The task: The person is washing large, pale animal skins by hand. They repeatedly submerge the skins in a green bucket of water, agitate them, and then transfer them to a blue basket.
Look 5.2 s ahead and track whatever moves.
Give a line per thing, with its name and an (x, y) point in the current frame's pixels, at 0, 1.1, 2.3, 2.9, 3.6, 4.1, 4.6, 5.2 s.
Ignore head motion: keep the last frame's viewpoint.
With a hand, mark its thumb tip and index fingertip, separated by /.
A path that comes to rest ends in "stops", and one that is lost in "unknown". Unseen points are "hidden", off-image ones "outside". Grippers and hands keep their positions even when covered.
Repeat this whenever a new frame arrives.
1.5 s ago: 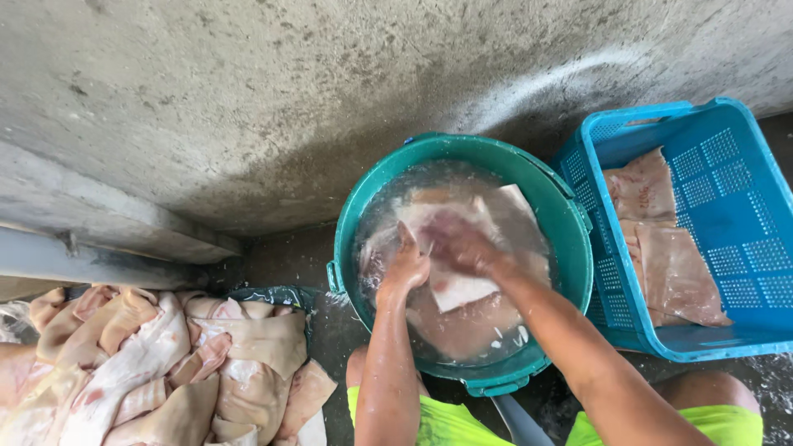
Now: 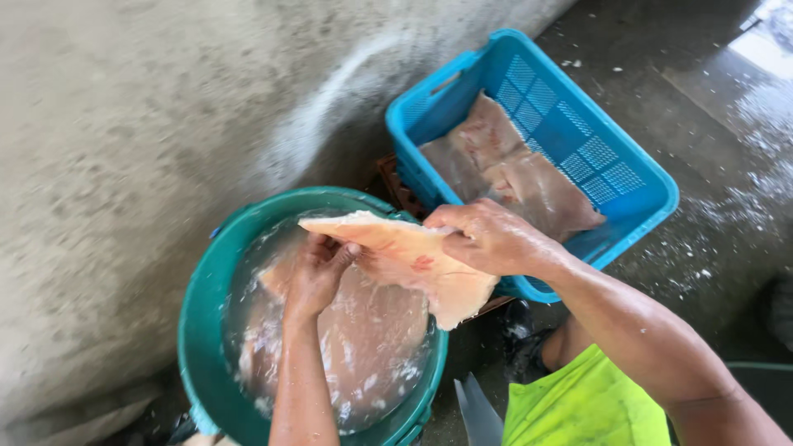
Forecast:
pale animal skin with red marks: (415, 263) (494, 170) (502, 156) stops
smooth peach and white animal skin: (369, 328) (369, 328) (369, 328) (382, 317) (351, 330) (349, 313) (328, 314) (326, 304)
left hand: (358, 246)/(350, 221) (497, 146)/(474, 122) (413, 191)/(383, 149) (358, 336)/(326, 310) (299, 310)/(295, 308) (277, 308)/(305, 296) (278, 305)/(287, 297) (241, 337)/(247, 320)
right hand: (447, 237)/(431, 225) (548, 171)/(546, 158) (426, 200)/(421, 169) (369, 310)/(364, 280) (308, 314)/(300, 281) (310, 315)/(308, 292) (309, 282)/(318, 268) (338, 336)/(306, 331)

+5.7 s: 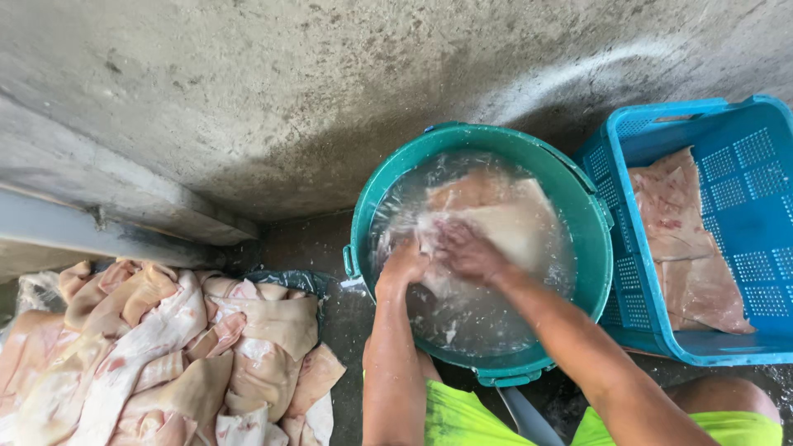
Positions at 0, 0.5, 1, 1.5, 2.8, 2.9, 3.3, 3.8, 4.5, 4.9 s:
smooth peach and white animal skin: (483, 238) (463, 246) (463, 246) (460, 248) (753, 206) (731, 222) (639, 218) (627, 224) (648, 208) (648, 208)
left hand: (425, 251)/(417, 232) (414, 245)/(408, 224) (409, 244)/(406, 220) (411, 241)/(417, 220) (788, 160)/(758, 149) (761, 174)/(734, 163) (667, 177)/(649, 162) (672, 192)/(676, 154) (632, 167)/(639, 133) (448, 226)/(432, 211)
right hand: (465, 244)/(457, 219) (465, 245)/(460, 230) (487, 247)/(484, 232) (485, 294)/(474, 240) (792, 236)/outside (767, 235)/(775, 224) (674, 224)/(669, 216) (657, 237)/(673, 219) (643, 179)/(647, 160) (502, 207)/(522, 183)

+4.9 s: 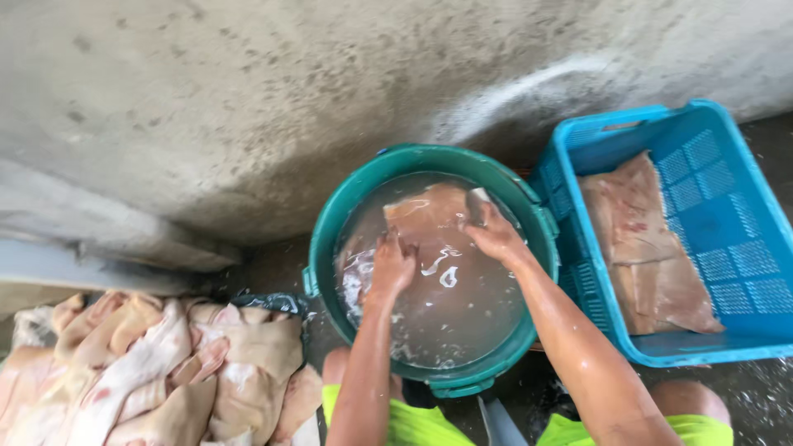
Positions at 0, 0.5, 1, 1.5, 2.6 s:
rectangular peach animal skin: (430, 225) (428, 239) (441, 256) (435, 277) (431, 259)
left hand: (414, 246)/(399, 232) (416, 251)/(398, 240) (414, 236)/(417, 238) (412, 244)/(419, 251) (412, 238)/(413, 228)
right hand: (461, 226)/(480, 203) (444, 246)/(456, 219) (452, 223)/(448, 207) (421, 267)/(422, 242) (436, 220)/(444, 210)

